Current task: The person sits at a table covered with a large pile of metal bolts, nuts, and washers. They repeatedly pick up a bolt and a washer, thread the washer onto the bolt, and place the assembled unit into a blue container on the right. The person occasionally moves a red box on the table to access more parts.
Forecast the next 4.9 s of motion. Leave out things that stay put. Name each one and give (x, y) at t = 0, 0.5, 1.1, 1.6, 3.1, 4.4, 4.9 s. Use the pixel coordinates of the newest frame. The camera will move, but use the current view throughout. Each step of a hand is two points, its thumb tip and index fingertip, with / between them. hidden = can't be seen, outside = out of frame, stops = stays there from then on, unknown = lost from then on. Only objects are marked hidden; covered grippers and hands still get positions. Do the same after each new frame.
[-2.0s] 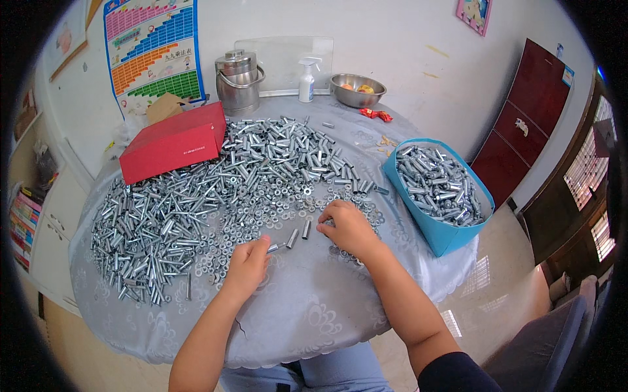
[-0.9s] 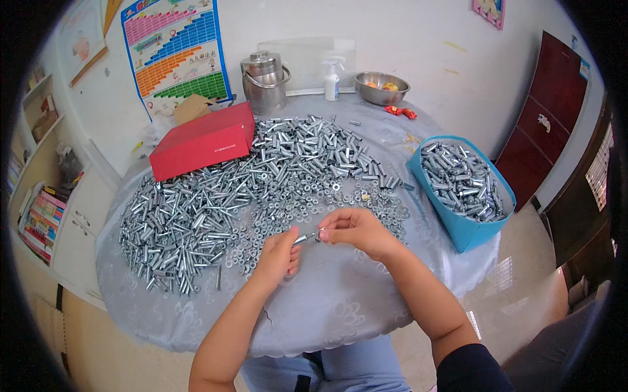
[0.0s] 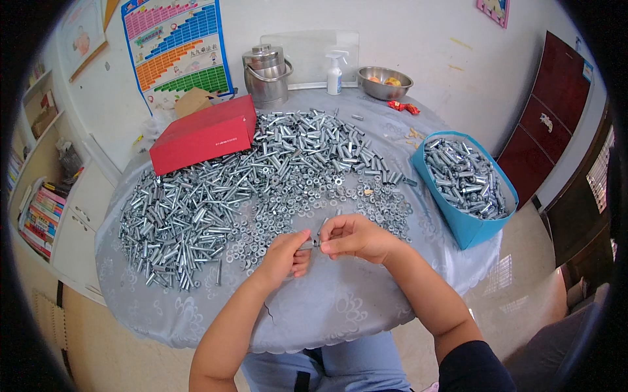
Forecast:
steel hex nut: hidden hidden hidden (383, 184) (315, 232) (321, 237) (319, 237)
right hand: (324, 248)/(324, 241) (317, 244)/(317, 236) (318, 251)/(316, 239) (387, 190)/(382, 181) (322, 237)/(317, 229) (320, 247)/(318, 237) (320, 241)/(320, 243)

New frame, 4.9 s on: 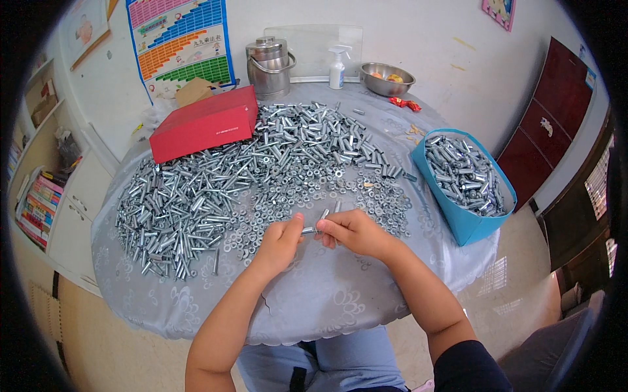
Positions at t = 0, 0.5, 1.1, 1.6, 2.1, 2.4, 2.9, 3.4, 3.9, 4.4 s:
right hand: (319, 232)/(318, 234) (319, 233)/(320, 229) (317, 237)/(320, 234) (317, 240)/(318, 242) (317, 241)/(319, 243) (316, 242)/(319, 236) (315, 232)/(327, 251) (316, 224)/(335, 253) (315, 238)/(321, 248) (319, 231)/(331, 245)

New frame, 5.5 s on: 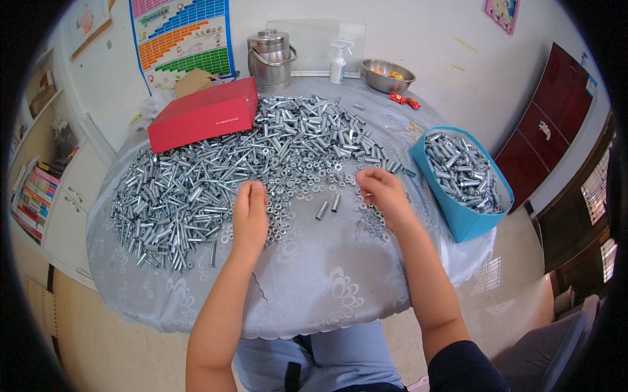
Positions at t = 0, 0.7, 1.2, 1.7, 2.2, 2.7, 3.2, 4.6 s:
steel sleeve tube: (336, 202) (337, 204) (338, 204) (344, 182) (328, 195) (311, 212) (318, 223) hidden
steel threaded bolt: hidden hidden (240, 195) (242, 194) (310, 209) (298, 218) (321, 224) (300, 212)
left hand: (257, 184)/(264, 194) (215, 200)/(220, 188) (232, 193)/(228, 190) (239, 193)/(233, 192) (302, 206)/(305, 216) (294, 198)/(301, 214) (311, 206)/(321, 227) (297, 199)/(302, 216)
right hand: (361, 180)/(359, 178) (346, 211)/(337, 199) (343, 209)/(340, 200) (346, 183)/(341, 179) (331, 199)/(328, 187) (315, 221)/(314, 209) (308, 238)/(307, 224) (379, 204)/(382, 196)

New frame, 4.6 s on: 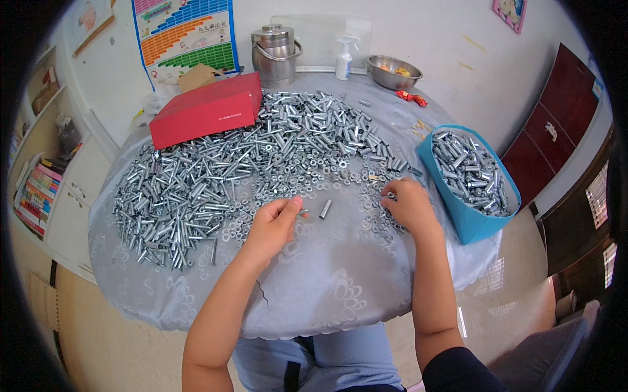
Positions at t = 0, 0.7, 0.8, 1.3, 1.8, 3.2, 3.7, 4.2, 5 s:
small steel washer: hidden hidden hidden (375, 195) (327, 210) (308, 216) hidden hidden hidden
right hand: (384, 203)/(387, 195) (377, 198)/(380, 193) (376, 199)/(379, 194) (376, 199)/(380, 193) (334, 211)/(333, 206) (314, 219)/(313, 209) (349, 201)/(345, 190) (385, 199)/(386, 190) (372, 191)/(375, 187)

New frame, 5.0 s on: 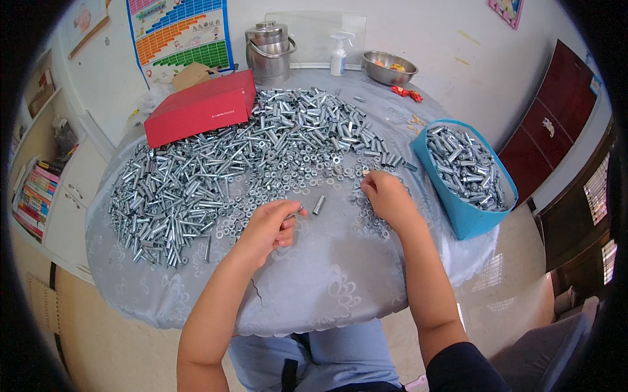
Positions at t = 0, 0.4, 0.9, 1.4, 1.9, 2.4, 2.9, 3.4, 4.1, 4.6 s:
steel sleeve tube: hidden hidden hidden hidden hidden (294, 217) (300, 220) (300, 222) (302, 223) (304, 226)
steel threaded bolt: (294, 213) (293, 211) (302, 209) (305, 211) (305, 212) (299, 216) (304, 220) (303, 222) stops
steel hex nut: hidden hidden (339, 204) (308, 209) (308, 210) (306, 214) (309, 221) (308, 222) (312, 224) hidden
right hand: (366, 186)/(369, 183) (353, 214)/(353, 201) (342, 213)/(341, 201) (312, 216)/(309, 205) (313, 216)/(309, 204) (309, 217)/(311, 211) (304, 229)/(319, 240) (307, 224)/(315, 238) stops

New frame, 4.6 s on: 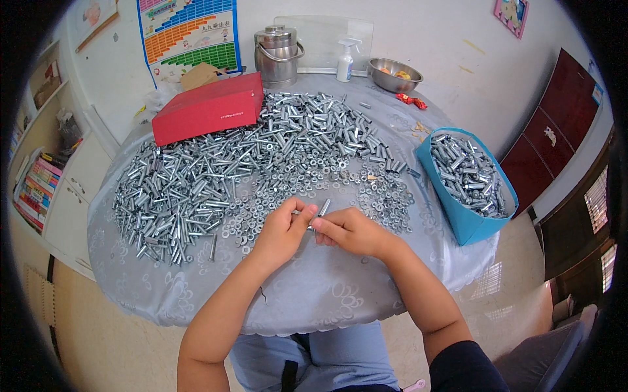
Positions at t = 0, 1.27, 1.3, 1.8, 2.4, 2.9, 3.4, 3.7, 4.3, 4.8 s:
steel sleeve tube: (309, 227) (308, 224) (308, 225) (306, 225) (306, 223) (307, 222) (439, 138) hidden hidden hidden
steel threaded bolt: (311, 227) (312, 224) (312, 225) (308, 225) (308, 223) (307, 222) (441, 139) hidden hidden hidden
steel hex nut: hidden (316, 224) (315, 226) hidden hidden hidden (446, 138) hidden hidden hidden
thin steel bolt: (296, 212) (294, 211) (294, 211) hidden hidden (298, 202) (284, 190) (276, 184) (224, 178) hidden
left hand: (313, 208)/(307, 217) (309, 207)/(306, 215) (308, 207)/(305, 215) (304, 205)/(301, 214) (306, 209)/(303, 214) (300, 206)/(299, 201) (285, 192)/(288, 193) (280, 188)/(273, 186) (222, 185)/(223, 177) (256, 194)/(249, 191)
right hand: (314, 227)/(321, 237) (311, 233)/(317, 231) (310, 233)/(317, 231) (310, 227)/(317, 239) (310, 219)/(325, 245) (310, 211)/(331, 238) (440, 144)/(429, 152) (418, 154)/(416, 151) (409, 181)/(406, 167) (409, 187)/(404, 177)

